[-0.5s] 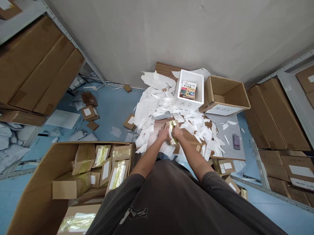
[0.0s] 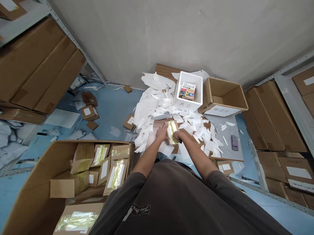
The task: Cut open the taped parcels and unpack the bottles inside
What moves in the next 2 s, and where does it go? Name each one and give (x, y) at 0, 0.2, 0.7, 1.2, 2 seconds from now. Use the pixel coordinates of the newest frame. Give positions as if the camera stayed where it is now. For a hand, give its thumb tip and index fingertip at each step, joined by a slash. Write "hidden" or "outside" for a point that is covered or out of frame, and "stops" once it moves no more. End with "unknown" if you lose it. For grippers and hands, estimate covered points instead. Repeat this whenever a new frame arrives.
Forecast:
yellow and black utility knife: hidden hidden (188, 146) (185, 139) (190, 153)
left hand: (169, 140)/(168, 125) (170, 140)/(169, 125) (172, 141)/(168, 127) (174, 143)/(177, 139) (174, 144)/(177, 135)

